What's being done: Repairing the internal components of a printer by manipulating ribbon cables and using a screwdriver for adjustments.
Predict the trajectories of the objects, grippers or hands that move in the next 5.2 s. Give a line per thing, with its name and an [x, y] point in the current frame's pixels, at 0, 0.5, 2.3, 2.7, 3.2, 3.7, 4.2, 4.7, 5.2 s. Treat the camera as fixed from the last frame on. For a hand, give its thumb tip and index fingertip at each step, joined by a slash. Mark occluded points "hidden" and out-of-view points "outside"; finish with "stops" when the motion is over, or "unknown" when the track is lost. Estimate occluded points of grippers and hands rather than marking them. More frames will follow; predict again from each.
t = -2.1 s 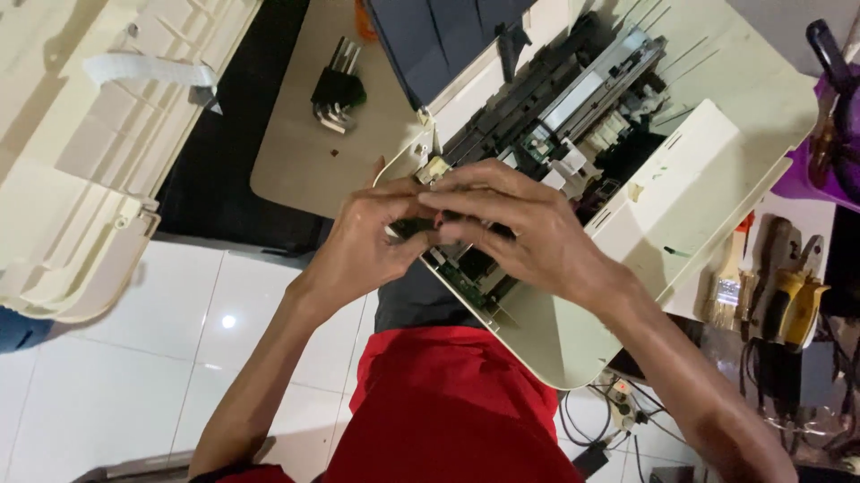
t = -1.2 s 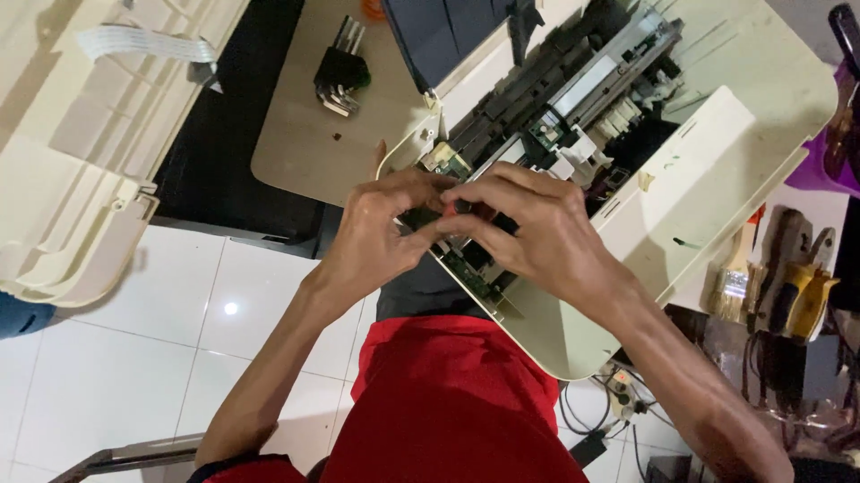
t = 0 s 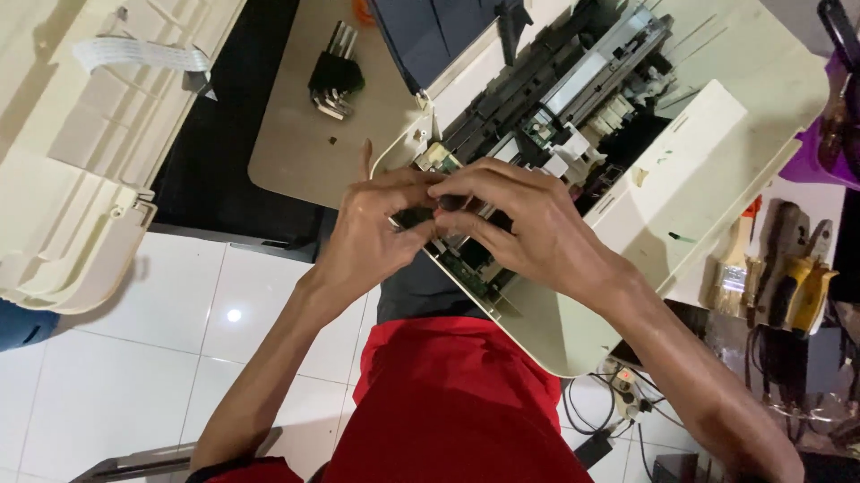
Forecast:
small red-handled screwdriver: [449, 205] [450, 213] [438, 221] [445, 219] [451, 211] stops
left hand: [450, 220]/[446, 217] [445, 226]/[460, 228] [442, 226]/[439, 220] [440, 227]/[458, 203] [441, 221]/[448, 219] [450, 226]/[447, 217] [465, 228]/[467, 222] [465, 226]/[453, 209] [462, 231]/[453, 210]
right hand: [442, 224]/[433, 191] [426, 230]/[456, 207] [474, 235]/[453, 203] [448, 267]/[425, 196] [439, 244]/[438, 199] [435, 236]/[440, 198] [436, 233]/[443, 203] [447, 236]/[445, 208] [448, 238]/[440, 211]

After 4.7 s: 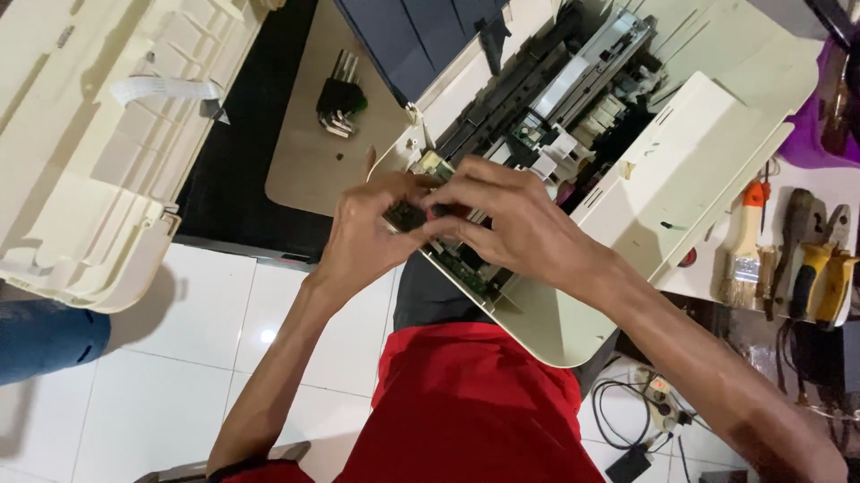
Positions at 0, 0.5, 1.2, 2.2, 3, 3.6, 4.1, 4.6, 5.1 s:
left hand: [448, 221]/[436, 207] [445, 226]/[435, 207] [445, 218]/[435, 208] [435, 227]/[438, 222] [408, 257]/[424, 232] [408, 248]/[427, 220] [412, 248]/[430, 219] [407, 248]/[442, 210] [394, 245]/[422, 198]
right hand: [433, 232]/[429, 206] [433, 234]/[425, 209] [425, 230]/[443, 205] [429, 229]/[431, 206] [448, 225]/[437, 220] [446, 240]/[456, 233] [424, 209]/[422, 216] [419, 225]/[430, 245] [406, 221]/[433, 233]

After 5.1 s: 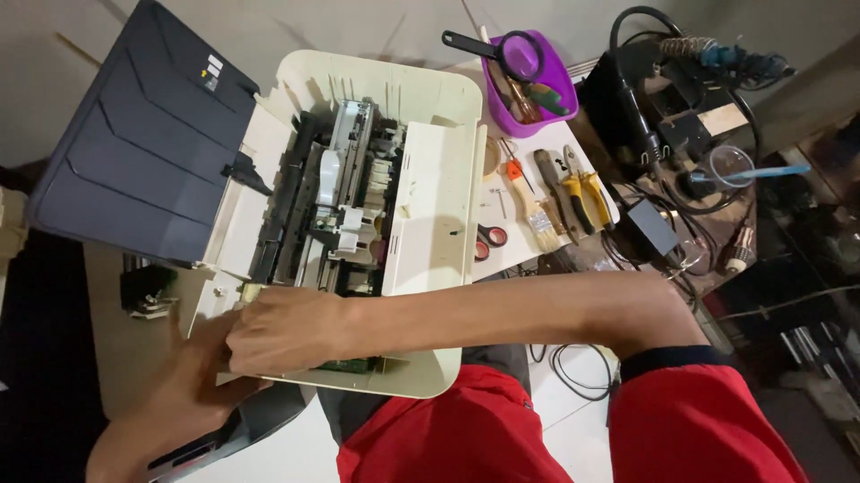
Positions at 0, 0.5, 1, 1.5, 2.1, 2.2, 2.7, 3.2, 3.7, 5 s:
small red-handled screwdriver: hidden hidden hidden hidden hidden hidden hidden [319, 270] [422, 204] [422, 211]
left hand: [261, 378]/[263, 322] [251, 383]/[243, 321] [260, 372]/[263, 332] [264, 377]/[264, 318] [283, 380]/[250, 305] [284, 379]/[253, 309] [293, 375]/[268, 316] [283, 372]/[263, 309] [324, 394]/[293, 335] [267, 304]/[267, 276]
right hand: [252, 354]/[282, 348] [252, 374]/[254, 363] [244, 360]/[258, 354] [278, 321]/[300, 332] [285, 322]/[304, 324] [281, 328]/[298, 329] [277, 325]/[303, 332] [315, 288]/[301, 276] [407, 210]/[400, 196] [404, 216]/[397, 201]

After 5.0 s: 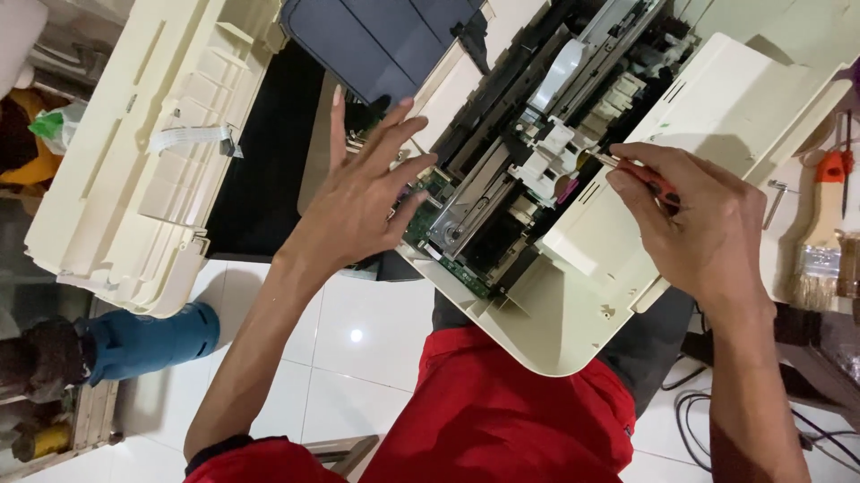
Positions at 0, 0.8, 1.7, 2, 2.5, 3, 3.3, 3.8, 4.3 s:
small red-handled screwdriver: [645, 178] [642, 177] [701, 169] outside [787, 205] [770, 205] [826, 169] [694, 17] [628, 9]
left hand: [424, 195]/[437, 168] [414, 176]/[424, 177] [513, 238]/[517, 219] [549, 136]/[564, 129] [607, 17]/[618, 9] [570, 50]/[575, 59] [565, 52]/[558, 68] [574, 52]/[563, 57] [599, 77]/[588, 59]
right hand: [617, 173]/[619, 150] [615, 176]/[619, 151] [687, 164]/[681, 133] outside [769, 209]/[767, 199] [743, 208]/[758, 214] [808, 177]/[811, 166] [642, 42]/[650, 21] [606, 37]/[605, 20]

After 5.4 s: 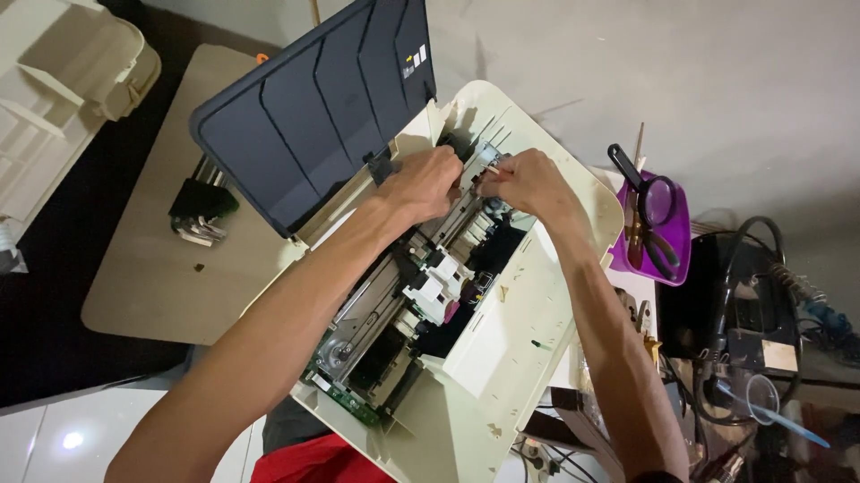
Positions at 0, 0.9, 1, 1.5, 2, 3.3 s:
small red-handled screwdriver: [500, 173] [485, 182] [484, 182] [498, 172] [536, 176] [520, 178]
left hand: [447, 196]/[439, 192] [453, 200]/[442, 196] [457, 198]/[443, 195] [454, 191]/[443, 198] [466, 177]/[460, 189] [454, 190]/[461, 194]
right hand: [501, 190]/[509, 197] [482, 193]/[495, 201] [482, 194]/[491, 198] [486, 184]/[490, 174] [514, 178]/[520, 160] [505, 184]/[510, 168]

